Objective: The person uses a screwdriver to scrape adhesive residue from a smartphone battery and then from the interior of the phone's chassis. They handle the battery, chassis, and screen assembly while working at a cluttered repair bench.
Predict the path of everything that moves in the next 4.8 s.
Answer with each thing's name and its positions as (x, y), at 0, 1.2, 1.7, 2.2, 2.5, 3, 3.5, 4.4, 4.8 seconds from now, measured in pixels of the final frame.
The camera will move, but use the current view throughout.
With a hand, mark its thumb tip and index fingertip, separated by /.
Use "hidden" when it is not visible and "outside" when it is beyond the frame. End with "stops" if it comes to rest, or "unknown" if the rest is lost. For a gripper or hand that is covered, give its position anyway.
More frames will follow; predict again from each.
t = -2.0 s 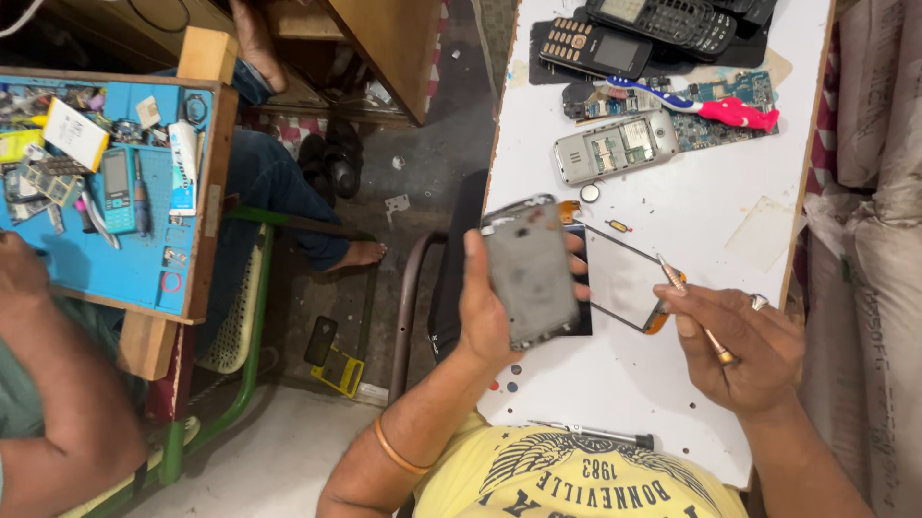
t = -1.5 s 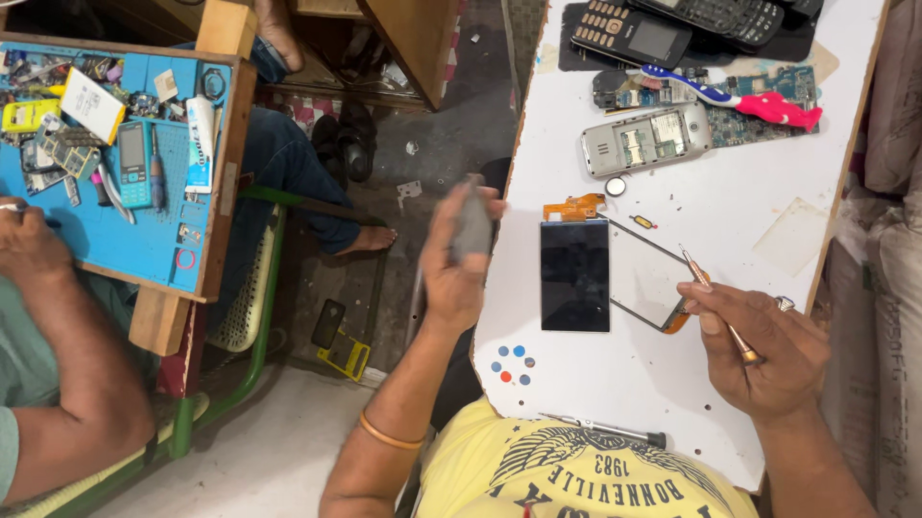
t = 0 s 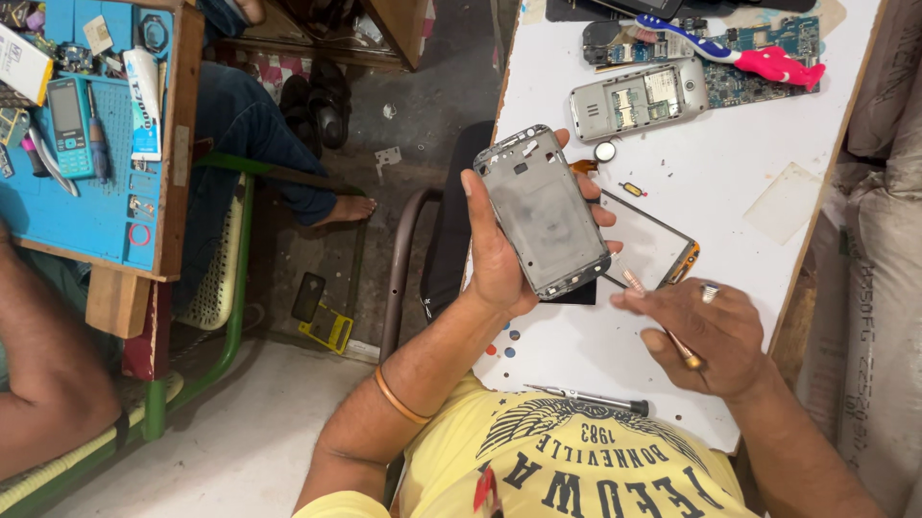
gray and black smartphone chassis: (542, 213) (542, 214) (543, 215) (555, 194) (580, 172) (580, 178) (577, 177) (563, 156) (573, 162)
copper-colored precision screwdriver: (655, 319) (659, 313) (654, 314) (694, 291) (689, 308) (679, 297) (675, 297) hidden hidden
left hand: (459, 177)/(564, 135) (471, 177)/(564, 140) (477, 180)/(570, 146) (471, 163)/(585, 120) (492, 135)/(618, 97) (509, 150)/(623, 110) (496, 136)/(618, 107) (481, 134)/(607, 82) (497, 126)/(627, 96)
right hand: (640, 325)/(636, 294) (654, 316)/(636, 303) (646, 317)/(629, 305) (668, 289)/(667, 271) (673, 310)/(663, 292) (665, 299)/(655, 283) (658, 300)/(653, 282) (671, 294)/(656, 273) (670, 291)/(657, 268)

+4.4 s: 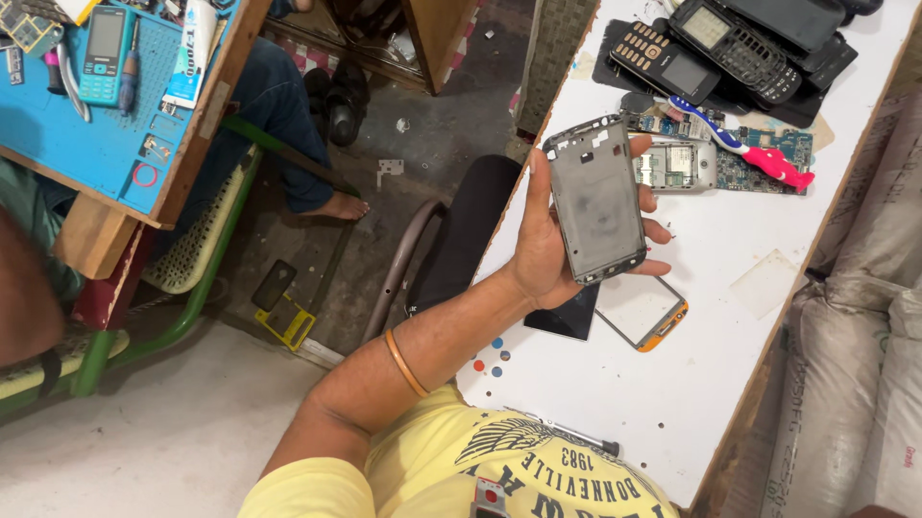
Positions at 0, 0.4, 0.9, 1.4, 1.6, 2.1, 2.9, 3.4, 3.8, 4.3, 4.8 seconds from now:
gray and black smartphone chassis: (594, 199) (603, 205) (609, 210) (650, 245) (652, 251) (651, 252) (665, 213) (671, 216) (672, 195) (654, 173) (658, 174)
copper-colored precision screwdriver: hidden hidden hidden (730, 145) (724, 154) (725, 159) (748, 164) (761, 168) (732, 201) (690, 227) hidden
left hand: (528, 160)/(644, 144) (545, 157)/(660, 161) (561, 167)/(669, 179) (619, 181)/(704, 231) (622, 191)/(699, 236) (628, 198)/(692, 244) (686, 270)/(651, 154) (669, 250)/(648, 167) (634, 200)/(651, 188) (610, 179)/(643, 169) (610, 180)/(644, 173)
right hand: (668, 343)/(659, 321) (670, 339)/(661, 316) (723, 302)/(714, 274) (717, 173)/(709, 153) (709, 186)/(697, 167) (701, 188)/(696, 175) (733, 204)/(718, 180) (774, 191)/(733, 185) (772, 171)/(722, 176) (692, 191)/(675, 192) (693, 190)/(679, 188)

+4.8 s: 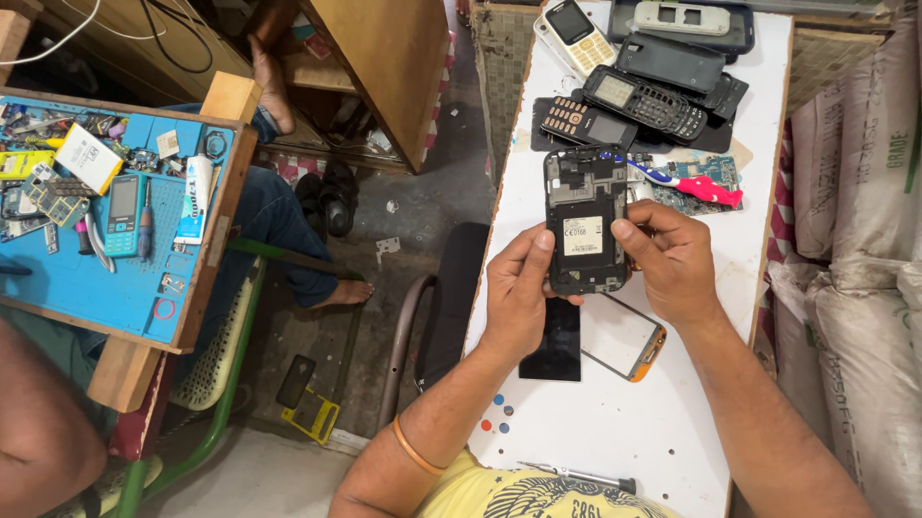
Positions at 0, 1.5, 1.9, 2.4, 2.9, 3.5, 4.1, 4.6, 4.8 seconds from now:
gray and black smartphone chassis: (586, 220) (588, 220) (589, 222) (592, 227) (593, 228) (580, 252) (562, 253) (538, 260) (538, 266)
copper-colored precision screwdriver: hidden (636, 254) (636, 256) (639, 256) hidden hidden (590, 238) (641, 252) (665, 231)
left hand: (543, 236)/(574, 223) (556, 244)/(553, 202) (557, 248)/(556, 205) (559, 251)/(559, 207) (561, 250)/(561, 208) (534, 236)/(539, 210) (597, 289)/(569, 208) (485, 227)/(567, 209) (482, 227)/(541, 186)
right hand: (621, 227)/(612, 227) (633, 224)/(620, 235) (630, 222)/(620, 238) (636, 221)/(631, 254) (636, 221)/(614, 236) (622, 242)/(613, 263) (582, 270)/(580, 260) (649, 246)/(621, 228) (647, 234)/(630, 225)

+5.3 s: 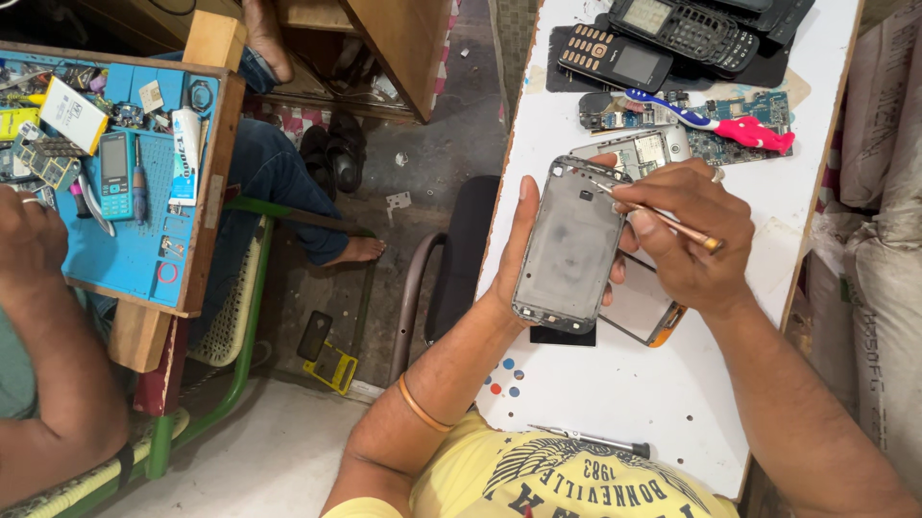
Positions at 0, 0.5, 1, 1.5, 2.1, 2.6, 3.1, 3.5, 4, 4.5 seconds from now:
gray and black smartphone chassis: (572, 245) (583, 253) (582, 247) (570, 239) (540, 194) (521, 193) (561, 203) (576, 216) stops
copper-colored precision screwdriver: (657, 214) (643, 223) (636, 223) (652, 212) (632, 237) (616, 257) (594, 275) (612, 252) (613, 243) (605, 275)
left hand: (515, 177)/(612, 161) (551, 193)/(625, 175) (544, 193)/(607, 161) (529, 194)/(577, 146) (488, 188)/(533, 130) (456, 190)/(531, 132) (503, 166)/(588, 150) (524, 175)/(608, 163) (536, 180)/(602, 179) (534, 175)/(611, 168)
right hand: (635, 211)/(627, 195) (617, 223)/(625, 204) (612, 218)/(616, 204) (634, 206)/(630, 193) (610, 232)/(608, 225) (593, 263)/(584, 252) (582, 281)/(565, 264) (600, 256)/(585, 236) (598, 245)/(591, 224) (593, 284)/(576, 267)

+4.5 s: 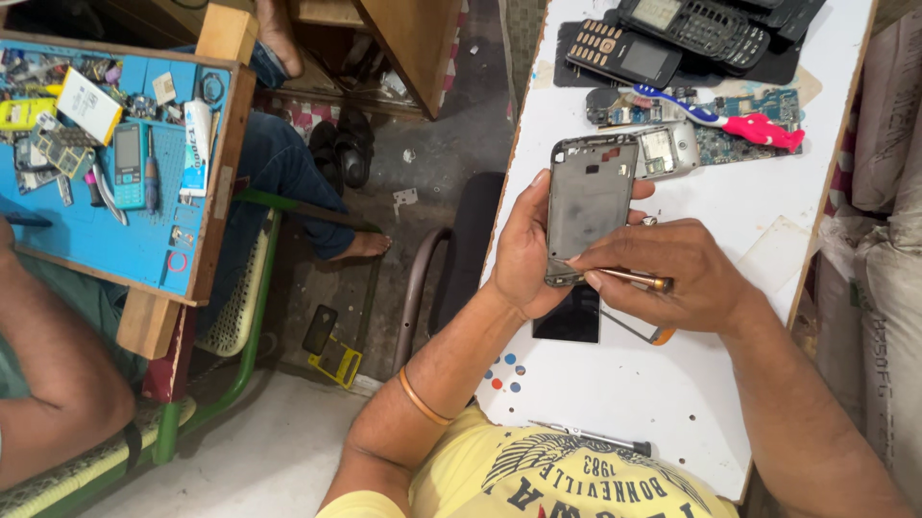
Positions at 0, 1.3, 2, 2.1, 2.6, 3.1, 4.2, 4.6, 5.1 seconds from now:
gray and black smartphone chassis: (589, 210) (596, 223) (585, 216) (565, 205) (522, 193) (459, 193) (537, 226) (507, 214) (540, 184)
copper-colored precision screwdriver: (611, 270) (624, 234) (647, 212) (666, 209) (688, 206) (678, 207) (629, 238) (608, 267) (614, 286)
left hand: (541, 171)/(619, 164) (555, 179)/(629, 177) (540, 184)/(606, 178) (511, 173)/(586, 153) (534, 219)/(517, 166) (408, 166)/(474, 137) (490, 205)/(557, 182) (448, 207)/(516, 161) (480, 200)/(555, 145)
right hand: (599, 280)/(582, 263) (609, 235)/(600, 217) (633, 207)/(634, 188) (645, 197)/(646, 183) (666, 188)/(670, 176) (657, 192)/(661, 181) (614, 232)/(605, 220) (597, 272)/(587, 260) (599, 279)/(590, 267)

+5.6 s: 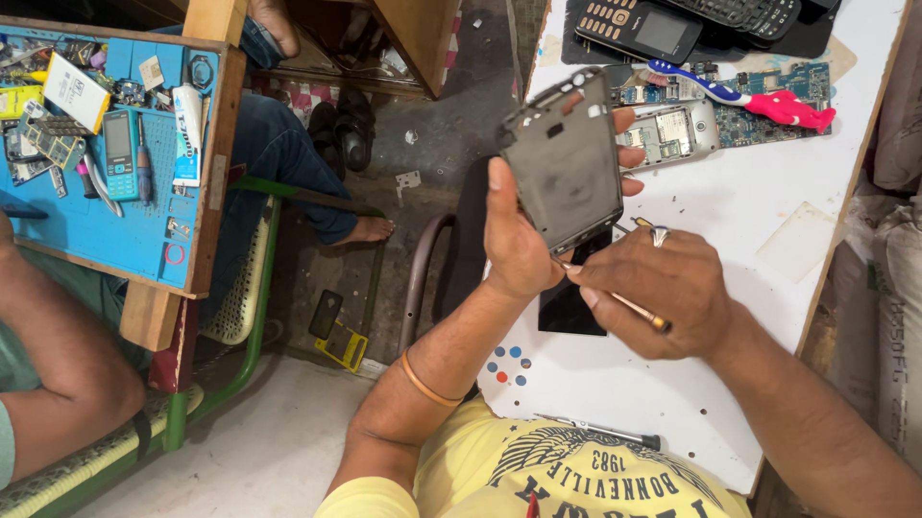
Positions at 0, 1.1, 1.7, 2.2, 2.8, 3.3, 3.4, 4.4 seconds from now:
gray and black smartphone chassis: (565, 161) (592, 183) (558, 160) (566, 162) (608, 191) (620, 204) stops
copper-colored precision screwdriver: (612, 294) (596, 259) (572, 279) (578, 276) (603, 242) (623, 222) (618, 230) (662, 195)
left hand: (487, 160)/(579, 106) (529, 143)/(626, 137) (491, 131)/(578, 108) (501, 132)/(596, 118) (550, 152)/(642, 167) (569, 167)/(646, 173) stops
right hand: (595, 285)/(585, 273) (584, 267)/(572, 246) (568, 280)/(560, 259) (564, 280)/(558, 257) (591, 240)/(586, 217) (611, 220)/(605, 202) (607, 225)/(601, 208) (642, 181)/(641, 170)

